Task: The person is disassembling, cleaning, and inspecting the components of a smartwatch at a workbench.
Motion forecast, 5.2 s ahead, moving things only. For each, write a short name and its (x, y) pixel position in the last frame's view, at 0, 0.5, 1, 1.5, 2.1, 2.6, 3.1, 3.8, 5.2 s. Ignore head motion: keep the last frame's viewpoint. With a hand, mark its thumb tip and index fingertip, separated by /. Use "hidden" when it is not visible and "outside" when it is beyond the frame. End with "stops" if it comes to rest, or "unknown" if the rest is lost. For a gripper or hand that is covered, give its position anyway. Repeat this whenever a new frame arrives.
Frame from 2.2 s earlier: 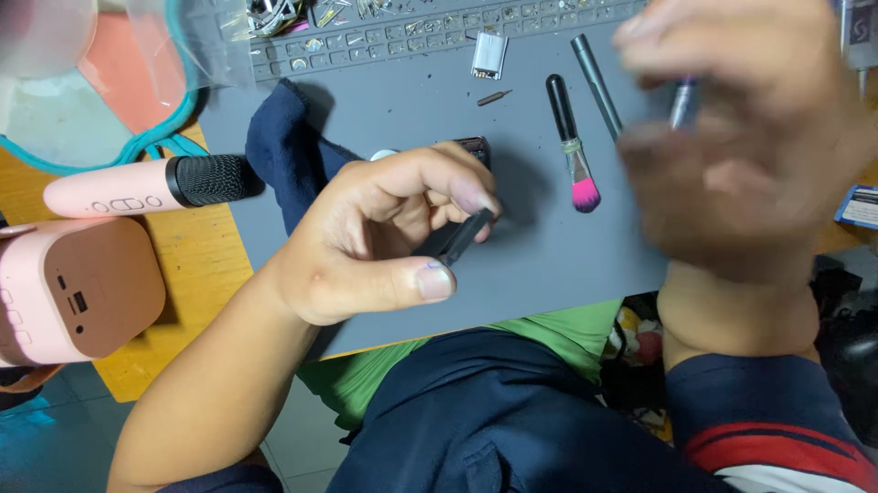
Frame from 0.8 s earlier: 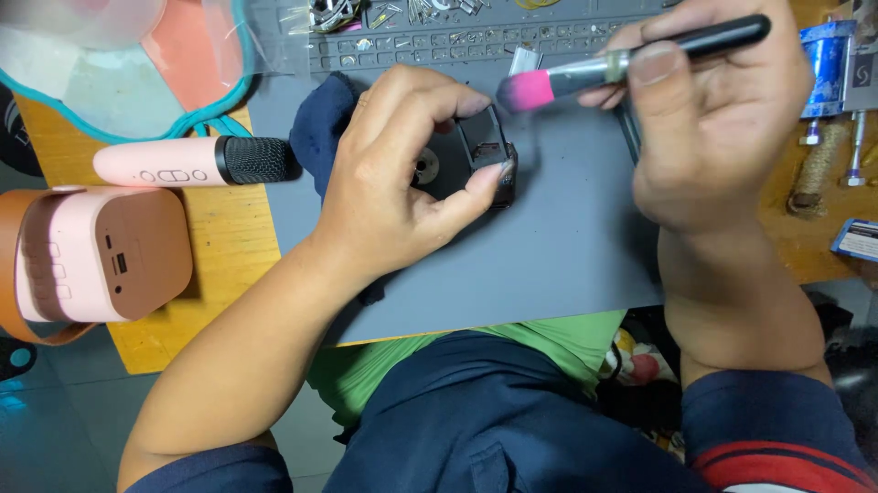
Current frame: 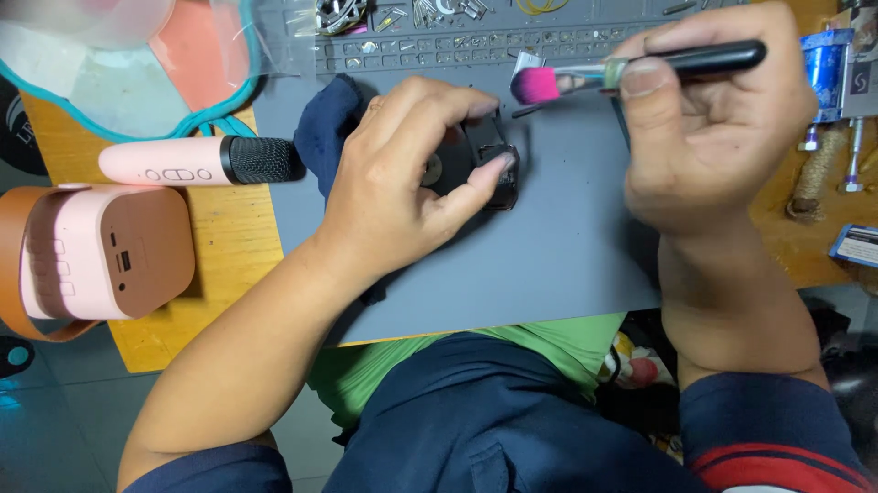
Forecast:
pink-bristled brush with black handle: (635, 71) (612, 84) (627, 84) (615, 98) (622, 97) (622, 113) (633, 114) (667, 103) (638, 113)
black rectangular plastic watch frame: (486, 140) (484, 128) (487, 125) (495, 122) (495, 130) (507, 140) (501, 136) (504, 160) (473, 123)
left hand: (495, 163)/(483, 104) (487, 157)/(492, 85) (487, 157)/(482, 84) (485, 160)/(487, 83) (500, 160)/(488, 87) (510, 171)/(500, 95) (510, 174)/(483, 108) (524, 197)/(514, 124) (480, 152)/(500, 99)
right hand: (637, 59)/(666, 39) (621, 73)/(663, 52) (640, 72)/(675, 47) (634, 83)/(666, 57) (615, 103)/(667, 72) (611, 118)/(665, 91) (626, 116)/(677, 90) (680, 102)/(710, 70) (629, 116)/(679, 83)

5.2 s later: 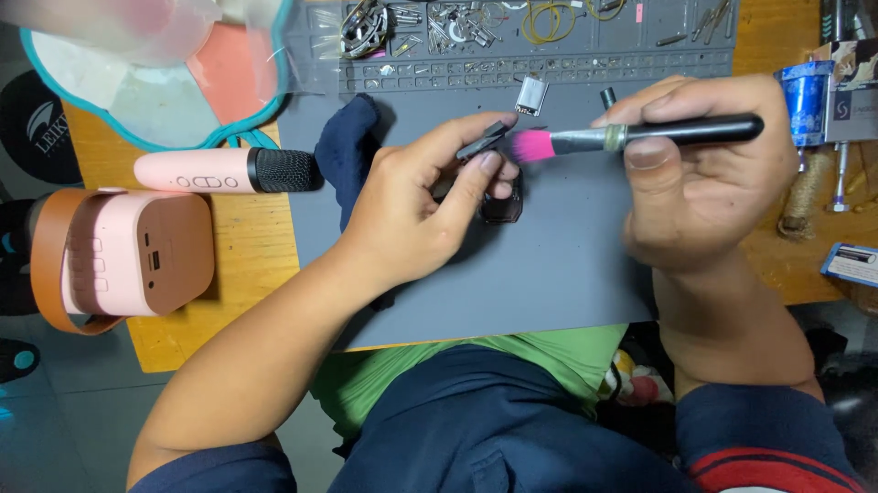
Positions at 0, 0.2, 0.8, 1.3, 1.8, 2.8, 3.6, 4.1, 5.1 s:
pink-bristled brush with black handle: (632, 137) (616, 139) (614, 149) (613, 137) (619, 138) (625, 148) (650, 119) (631, 138) (664, 120)
black rectangular plastic watch frame: (483, 142) (493, 143) (501, 118) (507, 129) (506, 123) (509, 121) (503, 119) (508, 122) (512, 121)
left hand: (489, 168)/(508, 122) (500, 178)/(520, 119) (486, 151)/(512, 110) (485, 162)/(515, 114) (485, 159)/(487, 134) (487, 156)/(488, 132) (491, 164)/(488, 143) (498, 170)/(492, 151) (497, 167)/(494, 150)
right hand: (624, 139)/(669, 111) (602, 145)/(655, 118) (604, 154)/(661, 125) (611, 145)/(655, 113) (617, 139)/(661, 111) (618, 152)/(671, 118) (628, 131)/(692, 108) (612, 151)/(675, 123) (651, 135)/(705, 102)

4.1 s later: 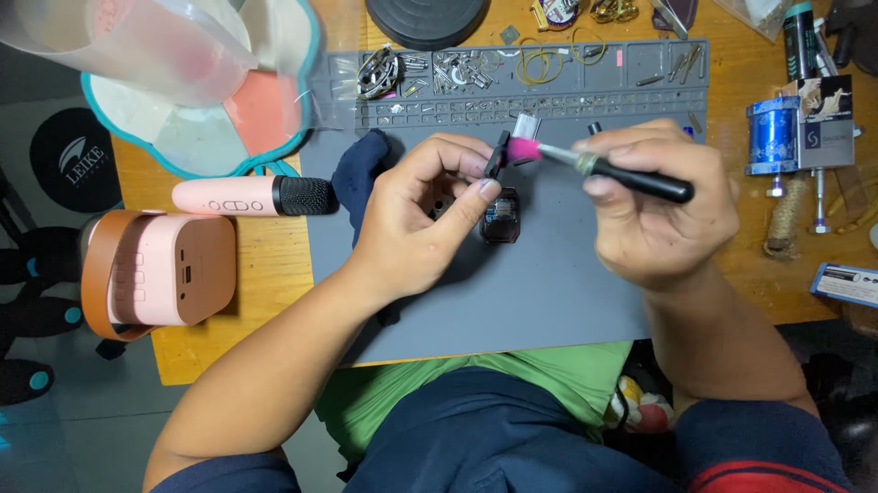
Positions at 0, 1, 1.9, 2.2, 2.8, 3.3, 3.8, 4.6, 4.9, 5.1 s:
pink-bristled brush with black handle: (597, 167) (621, 152) (620, 148) (634, 148) (626, 159) (572, 190) (596, 180) (624, 149) (638, 163) (612, 167)
left hand: (490, 195)/(484, 179) (489, 193)/(486, 179) (487, 200)/(485, 186) (489, 199)/(488, 185) (488, 202)/(480, 190) (471, 186)/(476, 184) (473, 189)/(478, 185) (487, 202)/(480, 190) (497, 205)/(487, 189) (496, 208)/(490, 195)
right hand: (582, 177)/(630, 154) (612, 164)/(652, 137) (616, 154)/(653, 131) (628, 155)/(665, 132) (617, 172)/(658, 147) (572, 210)/(612, 184) (586, 189)/(633, 174) (613, 166)/(656, 140) (622, 167)/(671, 148) (610, 171)/(648, 151)

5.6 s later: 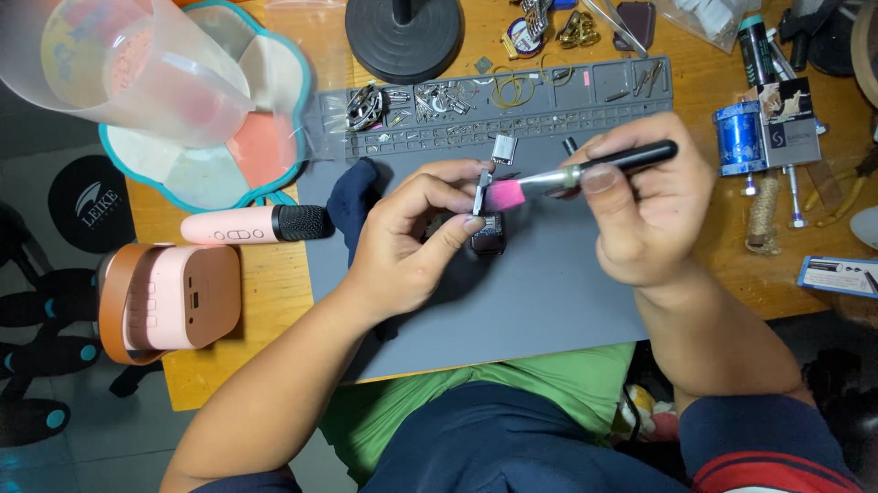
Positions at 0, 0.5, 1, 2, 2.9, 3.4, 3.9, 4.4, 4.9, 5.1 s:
pink-bristled brush with black handle: (579, 174) (593, 170) (565, 178) (571, 174) (588, 139) (518, 153) (567, 204) (564, 261) (578, 247) (580, 247)
black rectangular plastic watch frame: (481, 193) (482, 182) (477, 189) (478, 196) (462, 192) stops
small silver battery: (503, 148) (503, 148) (503, 148) (503, 148) (503, 148) (502, 148) (507, 189) (495, 228) (500, 234) (501, 246)
left hand: (475, 227)/(470, 217) (470, 221)/(464, 208) (467, 222)/(460, 213) (481, 224)/(459, 191) (463, 216)/(458, 151) (461, 213)/(458, 172) (465, 204)/(468, 177) (484, 239)/(495, 220) (489, 252)/(499, 225) (490, 261)/(498, 235)
right hand: (590, 167)/(606, 147) (587, 170)/(619, 154) (558, 182)/(593, 165) (564, 179)/(594, 163) (572, 133)/(569, 111) (503, 158)/(507, 134) (497, 198)/(509, 163) (504, 222)/(496, 225) (500, 229)/(506, 221) (502, 239)/(507, 229)

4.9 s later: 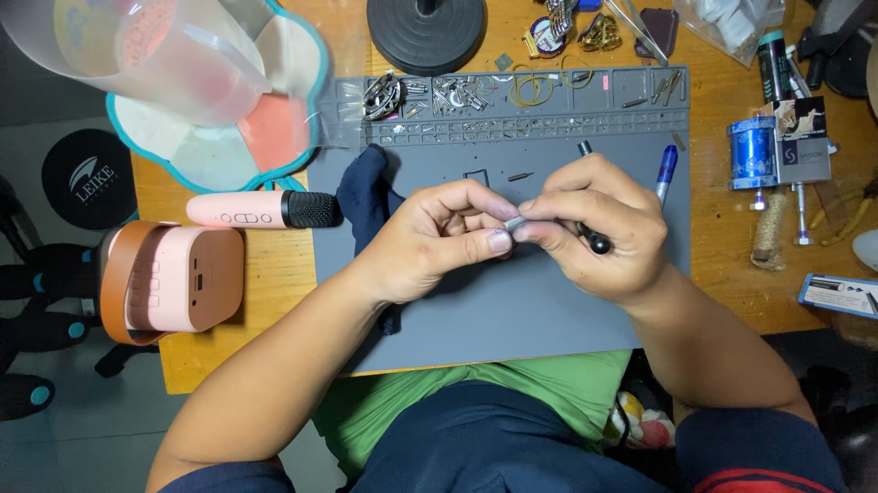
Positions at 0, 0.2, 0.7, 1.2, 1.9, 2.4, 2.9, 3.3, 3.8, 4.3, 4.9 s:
pink-bristled brush with black handle: (594, 240) (597, 239) (633, 175) (594, 153) (594, 176) (580, 177) (611, 171) (595, 175) (567, 184) (603, 175) (580, 188)
small silver battery: (513, 226) (514, 238) (487, 179) (486, 177) (478, 173) (480, 181) (479, 180) (478, 180) (477, 180) (485, 179) (479, 174)
left hand: (502, 243)/(513, 217) (504, 252)/(512, 226) (481, 205)/(495, 146) (473, 197)/(475, 127) (462, 184)/(481, 146) (469, 194)/(482, 140) (474, 488)/(530, 481) outside/(422, 486) (465, 187)/(483, 148) (475, 190)/(474, 120) (460, 179)/(482, 141)
right hand: (517, 218)/(523, 211) (519, 228)/(523, 220) (667, 170)/(626, 128) (590, 161)/(587, 136) (595, 184)/(593, 156) (588, 186)/(584, 160) (613, 179)/(612, 149) (589, 182)/(593, 154) (575, 193)/(566, 169) (612, 176)/(589, 164) (571, 189)/(567, 177)

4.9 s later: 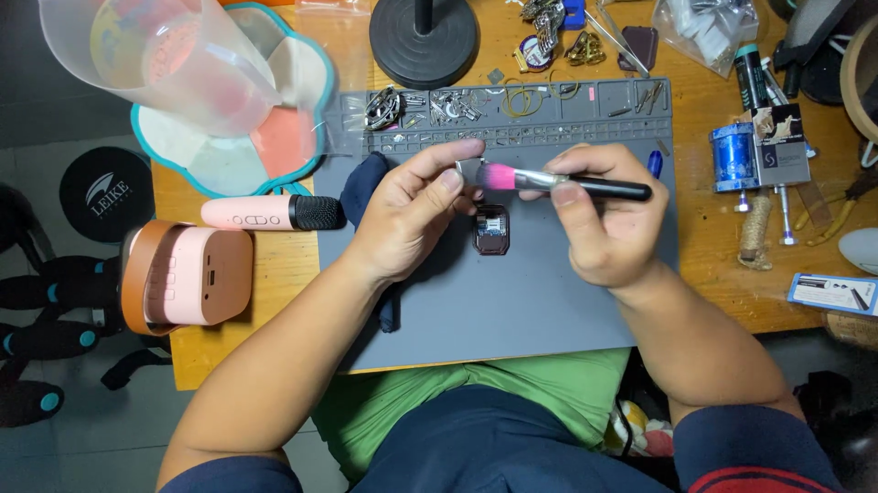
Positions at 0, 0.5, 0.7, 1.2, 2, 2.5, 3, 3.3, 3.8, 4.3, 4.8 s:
pink-bristled brush with black handle: (562, 182) (564, 178) (553, 190) (571, 173) (571, 161) (574, 175) (587, 164) (587, 157) (576, 167) (569, 176) (568, 203)
small silver battery: (471, 173) (475, 180) (476, 182) (474, 177) (483, 179) (487, 180) (490, 189) (488, 191) (489, 190) (492, 193) (483, 179)
left hand: (454, 179)/(475, 145) (459, 182)/(483, 157) (459, 183)/(483, 152) (463, 184)/(476, 152) (477, 195)/(465, 124) (486, 201)/(468, 129) (490, 211)/(468, 151) (488, 210)/(463, 163) (490, 208)/(465, 160) (491, 210)/(463, 156) (476, 208)/(444, 129)
right hand: (554, 183)/(551, 173) (556, 180)/(553, 172) (555, 182)/(548, 175) (565, 170)/(556, 162) (573, 157)/(563, 152) (581, 163)/(567, 158) (586, 160)/(576, 155) (583, 150)/(573, 147) (573, 157)/(567, 154) (572, 166)/(563, 162) (555, 205)/(559, 185)

